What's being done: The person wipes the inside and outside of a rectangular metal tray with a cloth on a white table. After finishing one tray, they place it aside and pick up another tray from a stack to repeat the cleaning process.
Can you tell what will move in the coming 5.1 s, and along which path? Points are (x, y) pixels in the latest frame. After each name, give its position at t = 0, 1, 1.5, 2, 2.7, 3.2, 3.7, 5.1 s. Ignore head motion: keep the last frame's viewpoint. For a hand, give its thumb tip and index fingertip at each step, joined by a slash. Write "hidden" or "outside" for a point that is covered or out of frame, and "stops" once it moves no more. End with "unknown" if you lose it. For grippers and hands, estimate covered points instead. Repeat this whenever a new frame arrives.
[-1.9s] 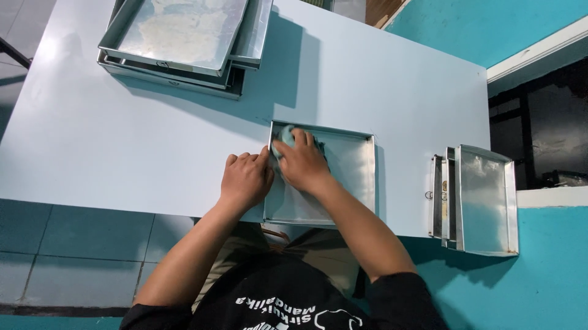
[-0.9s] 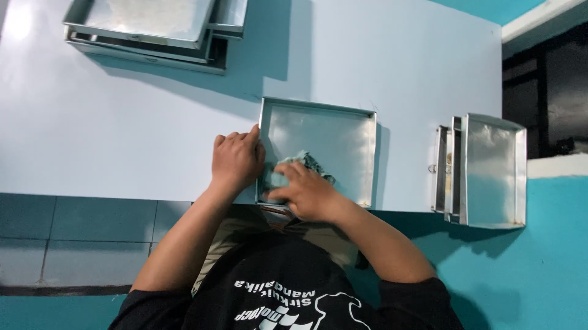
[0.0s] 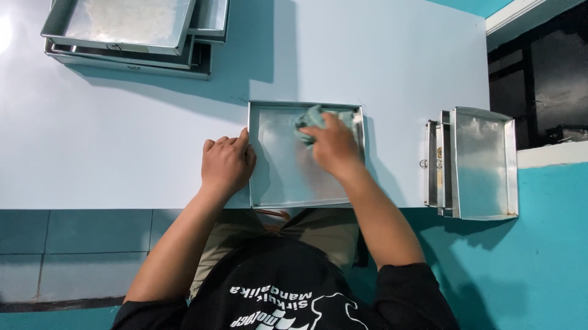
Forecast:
rectangular metal tray: (306, 155) (307, 154) (304, 157) (306, 155) (310, 156) (317, 130) (310, 141) (299, 157)
green cloth: (322, 124) (281, 153) (300, 120) (332, 151) (395, 171) (392, 157) (396, 181) (365, 171)
left hand: (246, 149)/(248, 135) (247, 147)/(247, 133) (244, 148)/(245, 135) (245, 148)/(246, 135) (249, 146)/(249, 133) (256, 140)/(246, 98) (250, 131)/(256, 135) (299, 205)/(301, 178)
right hand: (320, 141)/(305, 131) (272, 172)/(261, 154) (294, 131)/(288, 118) (325, 157)/(327, 139) (384, 163)/(384, 145) (376, 161)/(377, 144) (378, 172)/(381, 158) (361, 170)/(371, 150)

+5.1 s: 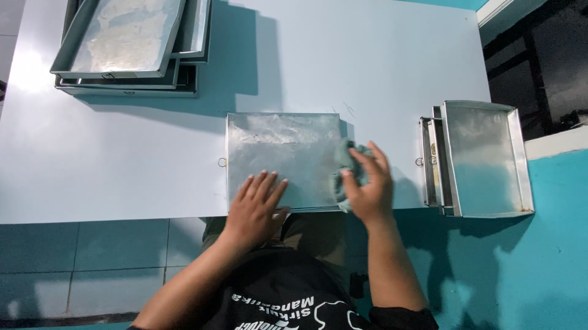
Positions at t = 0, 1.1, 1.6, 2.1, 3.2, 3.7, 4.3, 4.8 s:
green cloth: (350, 171) (314, 163) (321, 134) (330, 117) (242, 124) (247, 126) (297, 129) (322, 114)
left hand: (288, 210)/(287, 182) (303, 211)/(296, 181) (299, 213)/(290, 184) (299, 212)/(289, 184) (290, 209)/(289, 188) (292, 208)/(294, 184) (299, 207)/(291, 181) (300, 207)/(292, 181)
right hand: (347, 171)/(353, 150) (298, 176)/(283, 160) (302, 139)/(294, 117) (314, 119)/(317, 105) (215, 164)/(224, 152) (219, 160)/(214, 135) (269, 150)/(268, 120) (315, 124)/(320, 98)

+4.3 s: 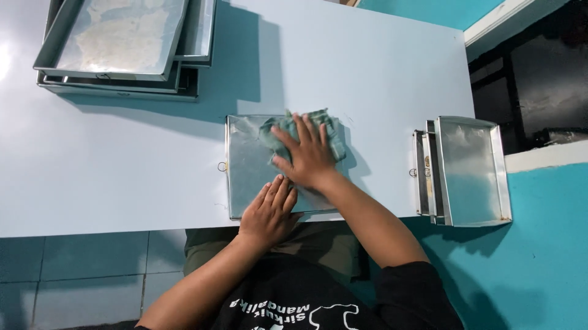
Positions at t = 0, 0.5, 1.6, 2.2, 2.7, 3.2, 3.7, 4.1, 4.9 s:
green cloth: (302, 138) (326, 123) (313, 147) (321, 162) (321, 163) (320, 162) (282, 175) (315, 168) (333, 189)
left hand: (301, 216)/(295, 190) (303, 216)/(296, 190) (298, 212)/(295, 186) (210, 170)/(206, 164) (232, 150)/(224, 159) (238, 149)/(223, 159) (238, 152)/(239, 130) (238, 150)/(245, 127) (236, 152)/(243, 128)
right hand: (273, 158)/(273, 127) (318, 133)/(324, 108) (288, 160)/(286, 132) (298, 177)/(296, 151) (298, 176)/(296, 152) (297, 177)/(295, 151) (266, 207)/(249, 186) (309, 192)/(287, 173) (341, 213)/(318, 216)

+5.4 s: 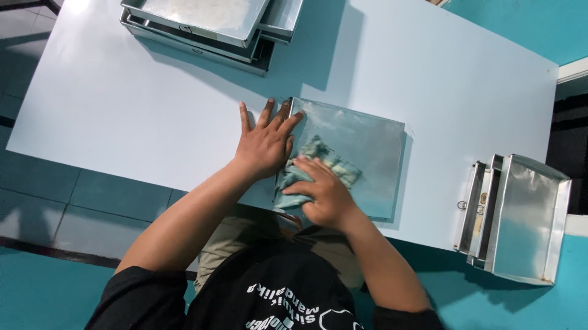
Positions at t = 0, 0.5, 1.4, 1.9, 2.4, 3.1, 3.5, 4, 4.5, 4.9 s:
green cloth: (317, 172) (355, 169) (324, 161) (325, 119) (326, 127) (335, 141) (341, 142) (366, 158) (399, 159) (382, 202)
left hand: (290, 137)/(302, 113) (292, 138)/(303, 114) (286, 190)/(277, 159) (284, 189)/(275, 156) (283, 189)/(286, 163) (303, 204)/(298, 174) (311, 211)/(312, 183) stops
right hand: (308, 201)/(284, 193) (342, 195)/(324, 174) (307, 184)/(287, 160) (297, 129)/(297, 98) (306, 145)/(294, 114) (306, 154)/(304, 124) (318, 164)/(308, 134) (331, 169)/(331, 139) (374, 163)/(381, 139) (356, 205)/(365, 181)

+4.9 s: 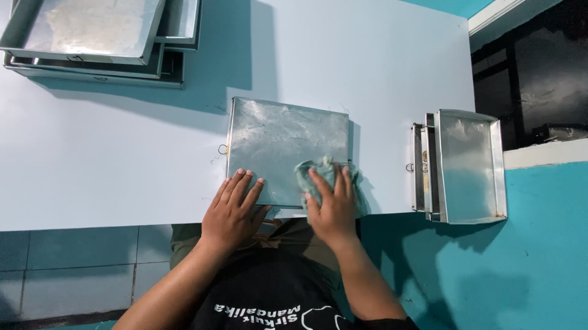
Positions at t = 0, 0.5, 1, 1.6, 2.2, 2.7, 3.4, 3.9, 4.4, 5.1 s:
green cloth: (332, 185) (342, 113) (324, 163) (313, 151) (307, 176) (311, 182) (312, 187) (325, 156) (330, 145) (283, 171)
left hand: (266, 209)/(262, 183) (263, 210)/(262, 185) (265, 207)/(263, 182) (261, 206)/(261, 185) (259, 205)/(260, 185) (260, 204)/(261, 186) (258, 210)/(258, 190) (261, 209)/(255, 191) (262, 208)/(257, 191) (309, 219)/(320, 180)
right hand: (309, 195)/(311, 170) (336, 113)/(344, 100) (306, 176)/(307, 151) (296, 161)/(292, 137) (285, 195)/(280, 174) (281, 195)/(280, 175) (285, 203)/(281, 182) (295, 161)/(295, 141) (308, 153)/(308, 130) (327, 175)/(334, 157)

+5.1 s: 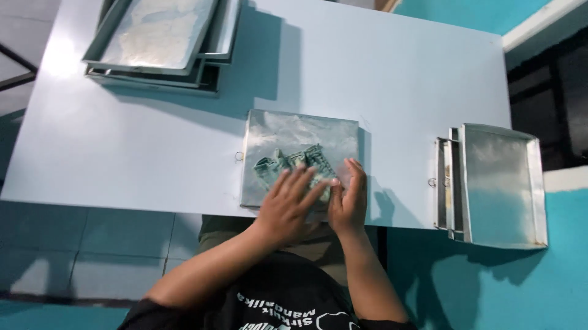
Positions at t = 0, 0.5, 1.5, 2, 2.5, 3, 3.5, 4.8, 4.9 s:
green cloth: (295, 171) (266, 155) (283, 133) (278, 114) (292, 170) (292, 174) (321, 152) (302, 132) (276, 140)
left hand: (318, 220)/(329, 181) (285, 181)/(293, 154) (296, 158)/(306, 141) (290, 135)/(299, 115) (302, 211)/(314, 182) (267, 204)/(255, 172) stops
right hand: (337, 178)/(345, 161) (322, 180)/(336, 161) (315, 181)/(326, 166) (313, 187)/(326, 167) (318, 188)/(327, 179) (265, 193)/(268, 165) (300, 165)/(301, 144) (291, 143)/(289, 123) (263, 156)/(254, 136)

